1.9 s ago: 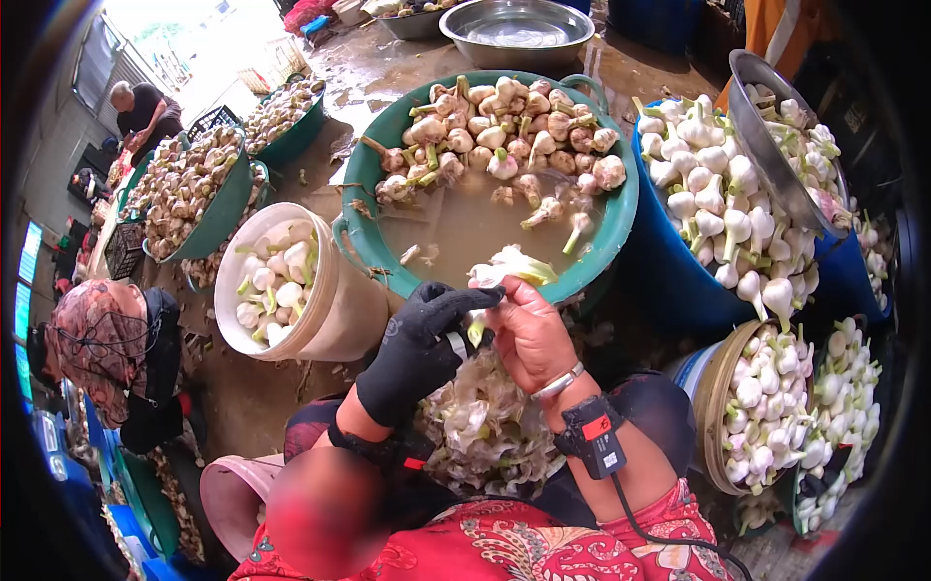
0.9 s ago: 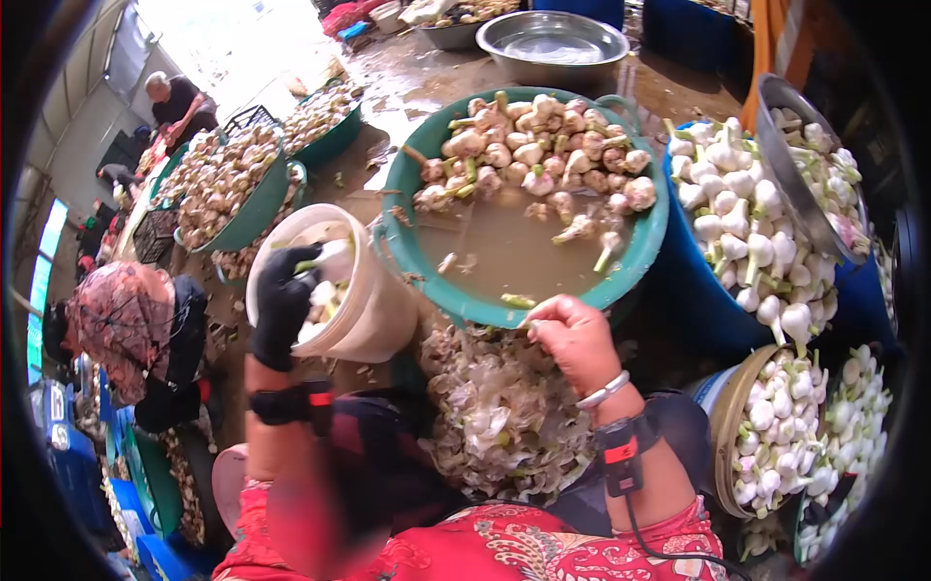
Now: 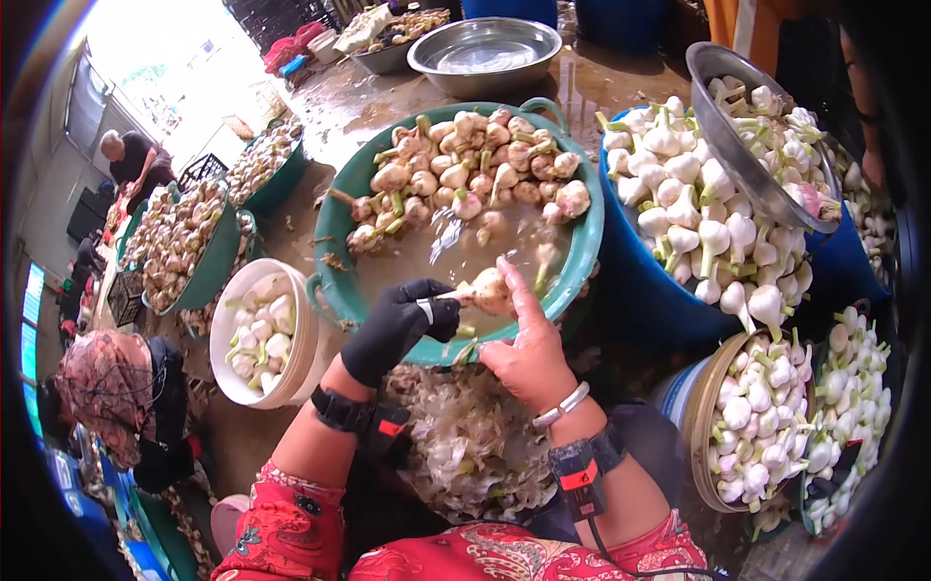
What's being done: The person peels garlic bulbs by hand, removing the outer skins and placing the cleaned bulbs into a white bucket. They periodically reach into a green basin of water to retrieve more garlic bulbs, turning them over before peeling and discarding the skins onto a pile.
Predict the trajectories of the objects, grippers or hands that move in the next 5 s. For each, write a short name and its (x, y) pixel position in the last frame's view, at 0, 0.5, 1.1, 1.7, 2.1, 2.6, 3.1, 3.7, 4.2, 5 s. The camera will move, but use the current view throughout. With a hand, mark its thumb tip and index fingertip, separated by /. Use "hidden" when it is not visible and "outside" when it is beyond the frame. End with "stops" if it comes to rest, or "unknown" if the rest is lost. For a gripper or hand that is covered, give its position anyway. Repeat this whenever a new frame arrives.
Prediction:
garlic bulb: (492, 290) (439, 348) (445, 373) (443, 376) (416, 349) (414, 344) hidden hidden hidden hidden
garlic bulb: (492, 224) (492, 224) (492, 224) (492, 224) (492, 224) (492, 224) (492, 224) (503, 242) (433, 352) (441, 364)
left hand: (452, 303)/(458, 303) (393, 345)/(408, 329) (413, 374)/(417, 338) (406, 371)/(421, 360) (385, 356)/(393, 336) (374, 345)/(399, 340) (330, 297)/(329, 275) (491, 244)/(493, 243) (391, 345)/(411, 329) (411, 365)/(421, 348)
right hand: (490, 338)/(500, 274) (413, 377)/(428, 330) (445, 354)/(430, 370) (453, 355)/(442, 350) (441, 415)/(452, 401) (484, 345)/(481, 345) (465, 368)/(457, 358) (512, 311)/(515, 287) (419, 382)/(433, 322) (444, 360)/(443, 329)

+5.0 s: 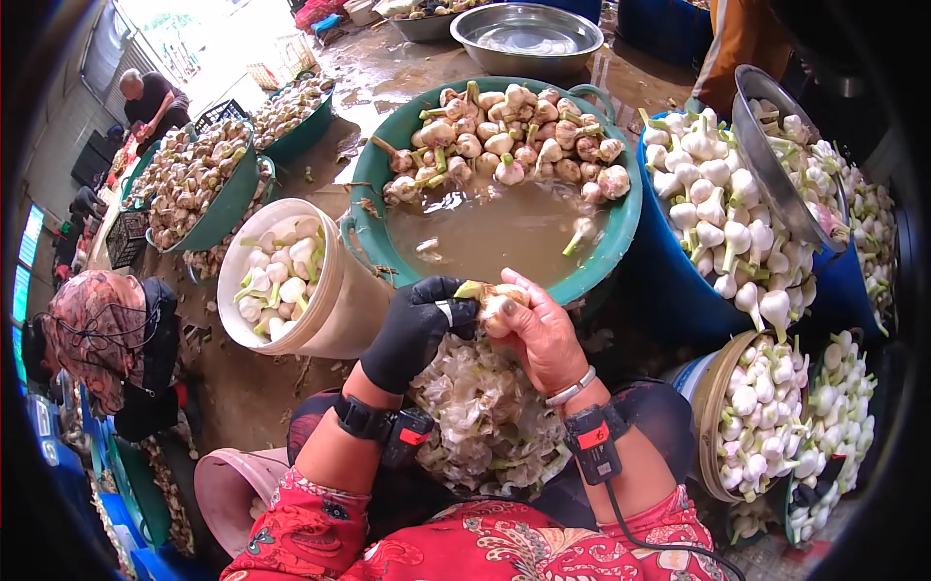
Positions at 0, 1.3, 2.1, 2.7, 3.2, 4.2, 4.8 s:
garlic bulb: (502, 308) (530, 288) (484, 295) (488, 314) (488, 323) (477, 304) (475, 300)
left hand: (467, 308)/(477, 293) (420, 295)/(430, 278) (490, 325)/(492, 265) (496, 341)/(495, 292) (488, 350)/(494, 302) (447, 291)/(459, 277) (457, 305)/(467, 284)
right hand: (507, 303)/(501, 277) (549, 297)/(534, 256) (503, 312)/(506, 271) (516, 319)/(516, 324) (518, 320)/(520, 327) (502, 358)/(500, 342) (530, 328)/(529, 326)

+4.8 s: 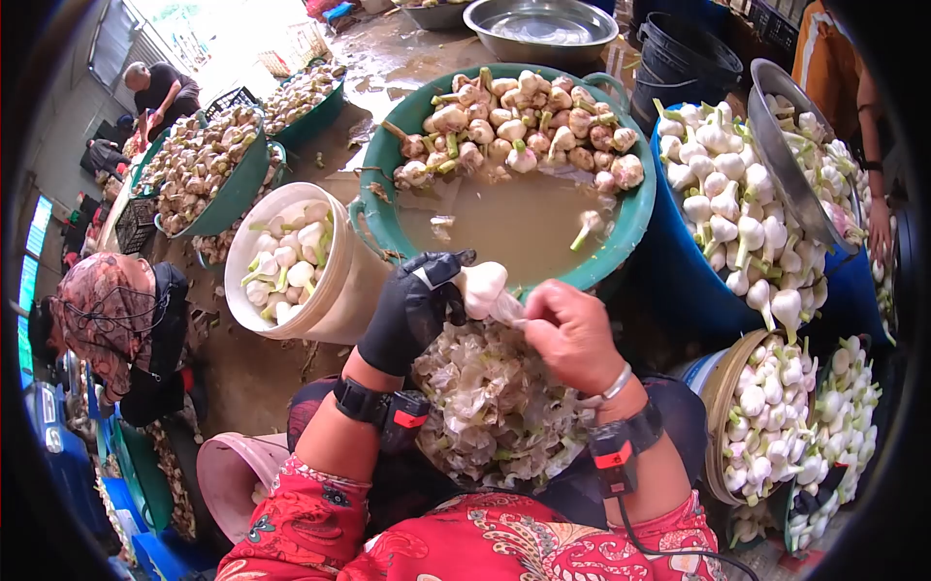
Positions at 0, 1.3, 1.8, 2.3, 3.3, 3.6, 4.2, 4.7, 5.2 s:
garlic bulb: hidden hidden hidden hidden (438, 158) (442, 140) (501, 273) (502, 277) (507, 282)
heap of unpeeled garlic bulbs: (516, 128) (549, 107) (535, 135) (516, 159) (503, 183) stops
left hand: (465, 291)/(476, 270) (546, 101)/(534, 80) (544, 94)/(537, 97) (509, 187)/(511, 175) (400, 158)/(412, 143) (404, 151)/(408, 142) (455, 256)/(470, 246) (465, 262)/(478, 259) (471, 269)/(482, 261)
right hand: (539, 316)/(538, 314) (612, 112)/(619, 107) (570, 122)/(577, 111) (548, 192)/(547, 173) (550, 232)/(561, 194) (548, 202)/(548, 201) (477, 299)/(493, 239) (484, 297)/(499, 250) (490, 299)/(505, 259)

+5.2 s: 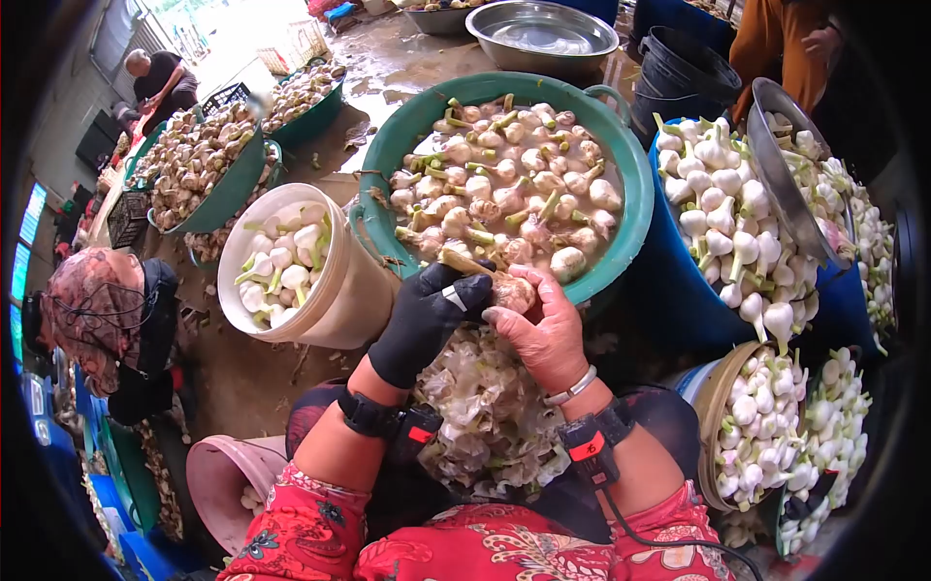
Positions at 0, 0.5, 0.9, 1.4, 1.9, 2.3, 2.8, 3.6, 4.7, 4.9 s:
garlic bulb: (511, 292) (528, 294) (522, 316) (523, 331) (476, 297) (482, 299) (442, 282) hidden hidden hidden
garlic bulb: hidden hidden hidden hidden hidden hidden (491, 280) (484, 274) (512, 312) (510, 343)
left hand: (477, 278)/(487, 271) (485, 286)/(495, 272) (497, 308)/(502, 295) (490, 313)/(500, 293) (454, 285)/(465, 271) (458, 283)/(470, 273) (430, 290)/(436, 270) (478, 274)/(476, 261) (478, 310)/(488, 296) (478, 319)/(497, 303)
right hand: (495, 309)/(510, 270) (515, 307)/(530, 276) (537, 303)/(531, 281) (534, 313)/(507, 320) (508, 352)/(506, 350) (489, 353)/(503, 335) (547, 300)/(535, 307) (513, 334)/(514, 311) (536, 293)/(507, 288) (522, 307)/(486, 332)

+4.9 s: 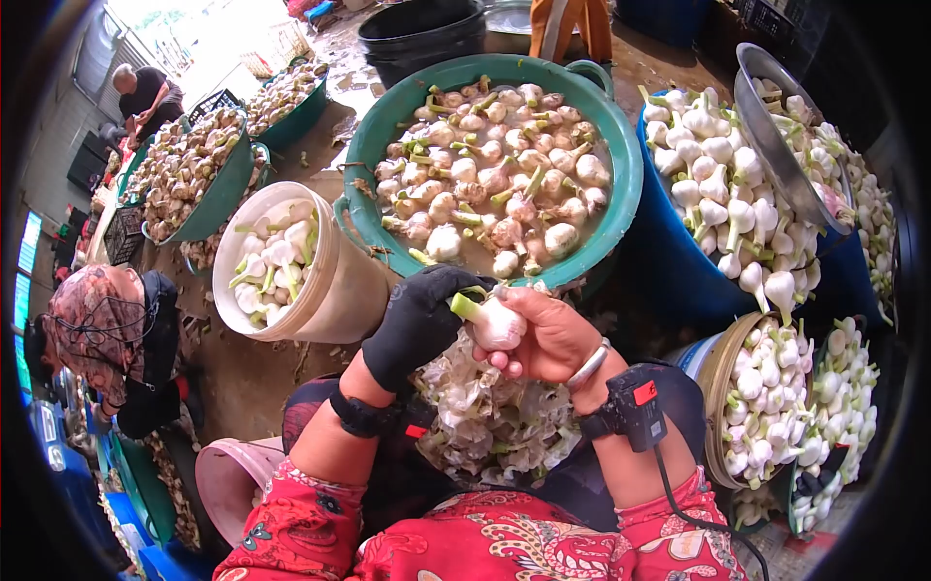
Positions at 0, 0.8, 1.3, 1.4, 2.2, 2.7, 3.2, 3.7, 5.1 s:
garlic bulb: (498, 324) (473, 287) (488, 283) (426, 241) hidden hidden hidden hidden hidden
garlic bulb: hidden hidden hidden hidden (514, 257) (503, 276) (508, 272) (502, 286) (396, 253)
left hand: (463, 301)/(481, 283) (446, 280)/(456, 266) (446, 277)/(453, 255) (390, 252)/(400, 234) (483, 259)/(481, 250) (464, 272)/(479, 254) (467, 275)/(475, 274) (464, 288)/(472, 277) (365, 253)/(370, 243)
right hand: (505, 285)/(472, 314) (488, 325)/(489, 318) (492, 310)/(500, 308) (511, 292)/(513, 297) (572, 264)/(567, 247) (485, 309)/(502, 254) (484, 301)/(503, 254) (505, 281)/(488, 269) (483, 344)/(474, 335)

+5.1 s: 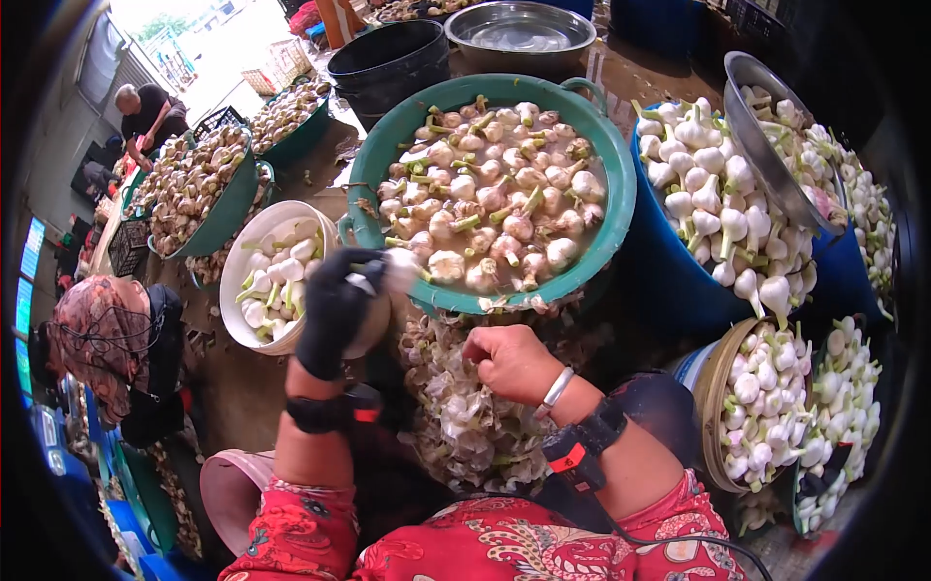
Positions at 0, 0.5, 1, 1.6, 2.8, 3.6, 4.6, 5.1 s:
garlic bulb: hidden (532, 267) (505, 283) (488, 292) (503, 326) (484, 306) (472, 299) hidden
left hand: (369, 270)/(374, 260) (507, 270)/(524, 254) (475, 275)/(484, 259) (444, 282)/(462, 265) (475, 316)/(485, 301) (469, 310)/(472, 289) (433, 293)/(454, 289) (323, 268)/(334, 252)
right hand: (482, 355)/(473, 347) (558, 298)/(557, 292) (496, 311)/(510, 257) (488, 301)/(488, 270) (504, 294)/(500, 297) (499, 315)/(500, 306) (487, 317)/(485, 322) (504, 359)/(485, 351)

